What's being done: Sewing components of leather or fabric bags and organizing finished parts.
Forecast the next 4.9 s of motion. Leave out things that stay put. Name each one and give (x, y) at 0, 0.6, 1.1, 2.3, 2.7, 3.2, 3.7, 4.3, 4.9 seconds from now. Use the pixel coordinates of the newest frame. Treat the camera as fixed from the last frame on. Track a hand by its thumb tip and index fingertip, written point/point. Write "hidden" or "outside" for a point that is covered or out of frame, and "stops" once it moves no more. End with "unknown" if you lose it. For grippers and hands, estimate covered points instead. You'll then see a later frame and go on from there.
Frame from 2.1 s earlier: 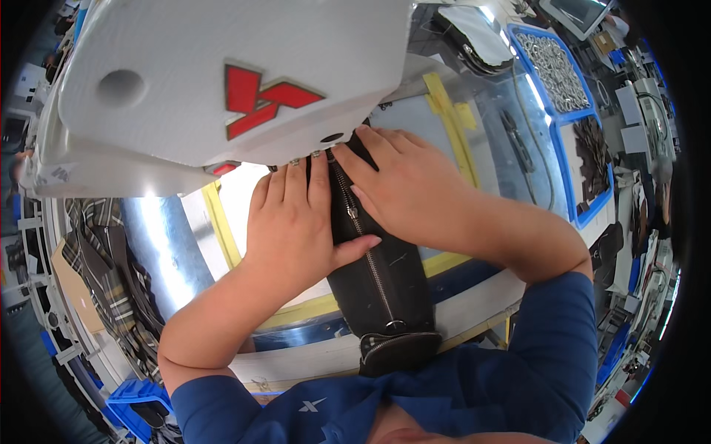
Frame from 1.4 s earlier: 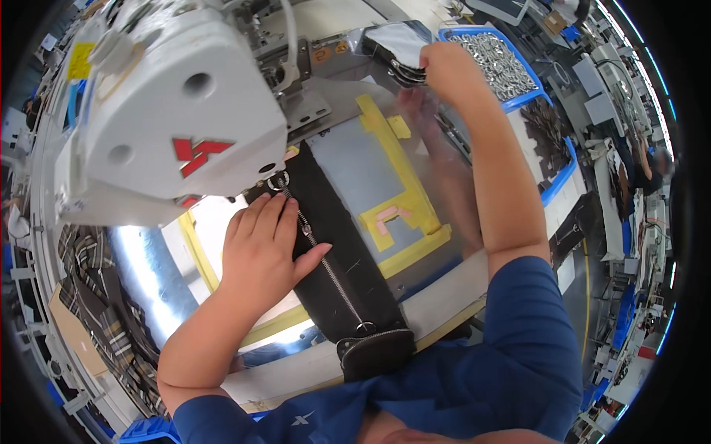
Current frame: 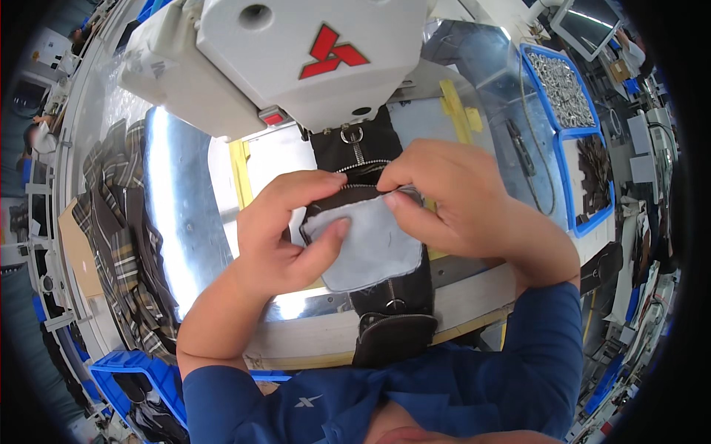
long dark zippered bag panel with plaid lining: (387, 286) (387, 286) (387, 286) (387, 286) (383, 237) (393, 236) (384, 233) (387, 223) (386, 217)
small dark zip pouch with grey lining: (362, 233) (362, 226) (360, 234) (358, 187) (359, 178) (360, 174) (361, 174) (370, 165) (370, 161)
left hand: (339, 224)/(334, 183) (335, 222)/(338, 206) (345, 221)/(346, 208) (328, 142)/(315, 145) (313, 141)/(305, 123) (312, 133)/(312, 114) (320, 134)/(312, 118) (319, 140)/(313, 122) (318, 144)/(313, 127)
right hand: (401, 201)/(392, 191) (393, 213)/(384, 201) (383, 216)/(373, 204) (364, 134)/(372, 135) (360, 122)/(372, 123) (357, 121)/(370, 121) (359, 119)/(366, 116) (373, 115)/(376, 117) (371, 120)/(383, 121)

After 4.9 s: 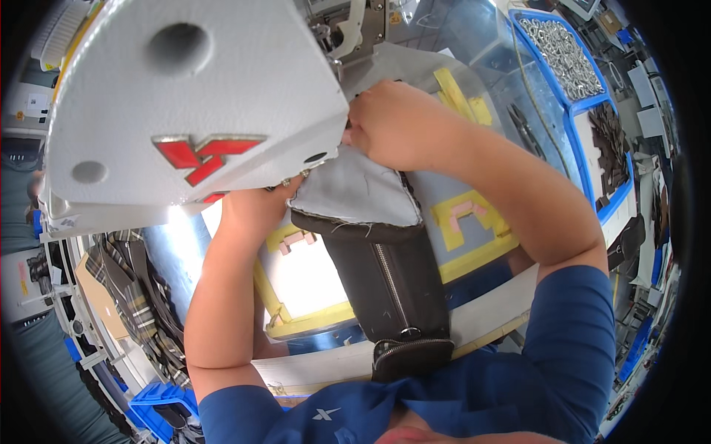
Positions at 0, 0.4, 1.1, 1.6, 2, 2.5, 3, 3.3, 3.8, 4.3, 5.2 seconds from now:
long dark zippered bag panel with plaid lining: (379, 253) (380, 250) (382, 257) (392, 271) (386, 269) (376, 273) (382, 268) (384, 272) (392, 265) (384, 247) (403, 276)
small dark zip pouch with grey lining: (353, 191) (353, 186) (353, 189) (375, 195) (371, 190) (355, 194) (355, 190) (354, 195) (359, 190) (371, 183) (563, 169)
left hand: (300, 171)/(292, 153) (293, 167)/(289, 153) (298, 247)/(270, 218) (373, 270)/(359, 208) (360, 273)/(355, 214) (350, 278)/(337, 232) (353, 275)/(339, 226) (352, 272)/(338, 225) (360, 279)/(347, 215) (402, 328)/(399, 285) (341, 380)/(329, 374)
right hand: (352, 135)/(367, 131) (354, 137)/(373, 132) (361, 141)/(376, 136) (357, 133)/(370, 129) (356, 130)/(359, 123) (348, 145)/(338, 131) (355, 137)/(351, 128) (356, 143)/(350, 133) (357, 132)/(353, 123) (369, 124)/(384, 120) (595, 179)/(601, 164)

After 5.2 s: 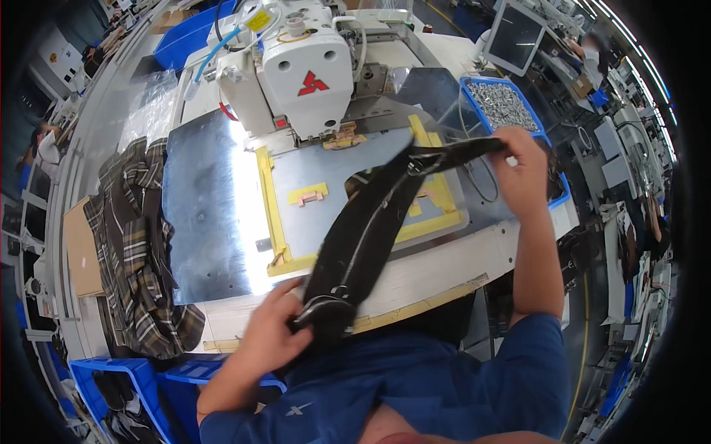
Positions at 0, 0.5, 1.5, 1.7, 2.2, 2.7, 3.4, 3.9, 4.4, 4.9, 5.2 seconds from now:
long dark zippered bag panel with plaid lining: (367, 228) (332, 222) (368, 227) (372, 226) (373, 224) (483, 250) (563, 289) (555, 280) (556, 290) (541, 290) (562, 281)
small dark zip pouch with grey lining: (467, 150) (470, 201) hidden hidden hidden (587, 256) (607, 257) (587, 258) (599, 276) (587, 253) (589, 257)
left hand: (308, 329)/(298, 318) (205, 237)/(193, 233) (227, 227)/(221, 240) (228, 227)/(222, 239) (212, 231)/(209, 219) (248, 241)/(240, 224) (502, 356)/(525, 339) (505, 343)/(532, 319) (493, 339)/(520, 324) unknown
right hand: (492, 154)/(490, 141) (506, 194)/(509, 171) (498, 205)/(501, 215) (495, 195)/(495, 206) (474, 190)/(481, 184) (582, 246)/(581, 228) (610, 255)/(614, 247) (582, 253)/(588, 243) (597, 277)/(598, 271) (581, 253)/(586, 250) (572, 254)/(578, 250)

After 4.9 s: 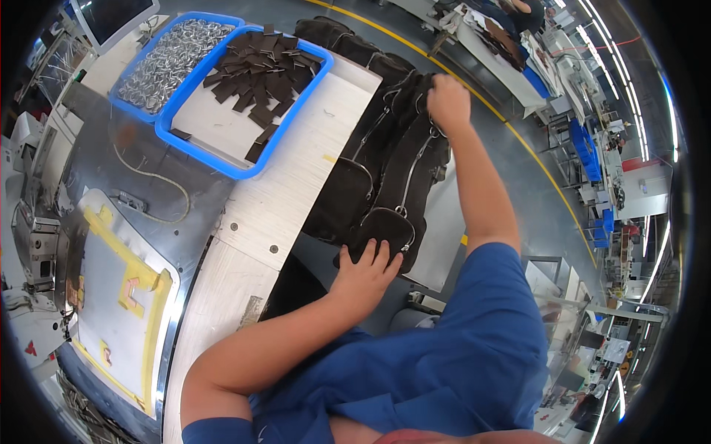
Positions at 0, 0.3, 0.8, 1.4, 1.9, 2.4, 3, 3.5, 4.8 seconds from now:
small dark zip pouch with grey lining: (433, 102) (437, 109) (446, 123) (446, 123) (446, 123) (449, 129) (442, 123) (439, 120) (463, 121)
right hand: (435, 94)/(440, 85) (425, 100)/(430, 90) (404, 40)/(408, 32) (378, 73)/(388, 61) (382, 69)/(393, 56) (454, 113)/(457, 107) (421, 105)/(429, 96) (437, 117)/(442, 114) (447, 124)/(452, 126)

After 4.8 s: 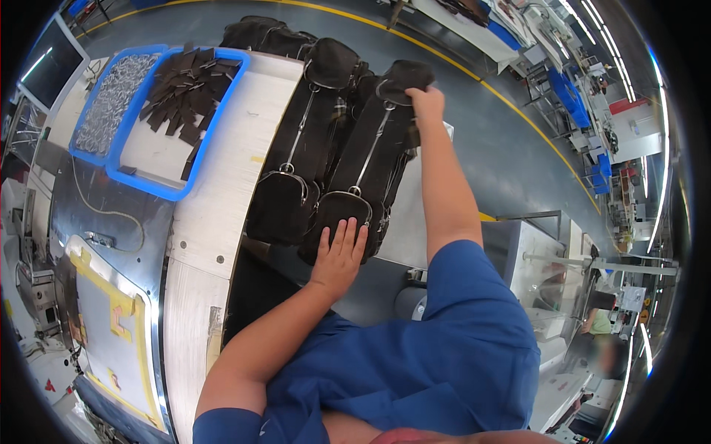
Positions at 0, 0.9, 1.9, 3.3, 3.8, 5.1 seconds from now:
long dark zippered bag panel with plaid lining: (372, 150) (364, 146) (366, 165) (373, 168) (365, 151) (362, 156)
small dark zip pouch with grey lining: (404, 83) (370, 81) (397, 90) (396, 92) (386, 89) (380, 94)
stack of dark bag panels: (397, 172) (397, 172) (373, 213) (347, 191) (353, 167) (353, 170)
left hand: (353, 256)/(362, 227) (357, 269)/(348, 227) (325, 270)/(331, 254) (360, 257)/(347, 245) (345, 242)/(341, 232) (346, 235)/(335, 227)
right hand: (403, 92)/(409, 93) (383, 82)/(397, 82) (365, 99)/(389, 98) (388, 116)/(391, 113) (400, 105)/(401, 100) (394, 106)/(383, 108)

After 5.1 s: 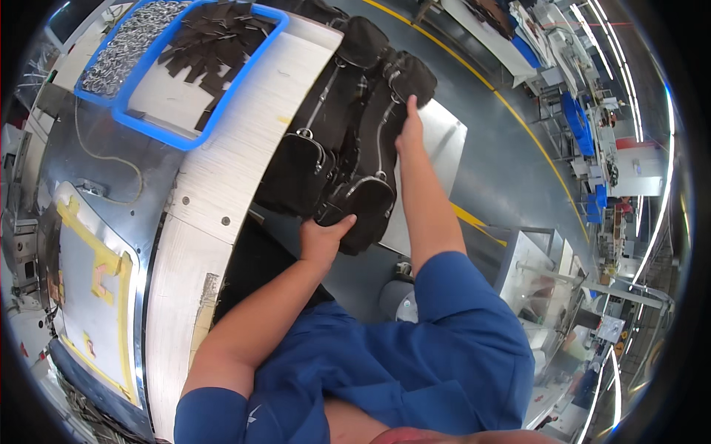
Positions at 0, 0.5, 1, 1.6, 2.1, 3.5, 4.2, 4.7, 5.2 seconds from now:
long dark zippered bag panel with plaid lining: (379, 139) (376, 126) (358, 146) (376, 120) (369, 130) (374, 131) hidden hidden hidden
small dark zip pouch with grey lining: (412, 80) (401, 80) (413, 82) (407, 60) (407, 72) (413, 80) hidden hidden hidden
stack of dark bag panels: (362, 153) (361, 135) (351, 155) (392, 152) (392, 152) (392, 152) hidden hidden hidden
plaid fabric panel: hidden hidden hidden hidden hidden hidden outside outside (122, 440)
left hand: (350, 216)/(339, 207) (333, 207)/(326, 200) (329, 208)/(315, 199) (334, 218)/(322, 215) (331, 218)/(310, 212) (311, 232)/(303, 224) (139, 381)/(128, 372) (133, 442)/outside outside
right hand: (412, 98)/(399, 98) (338, 180)/(352, 146) (359, 130)/(377, 108) (412, 67)/(419, 75) (378, 83)/(399, 71) (330, 191)/(354, 161) (357, 109)/(364, 95) (146, 229)/(139, 226) (149, 252)/(141, 247)

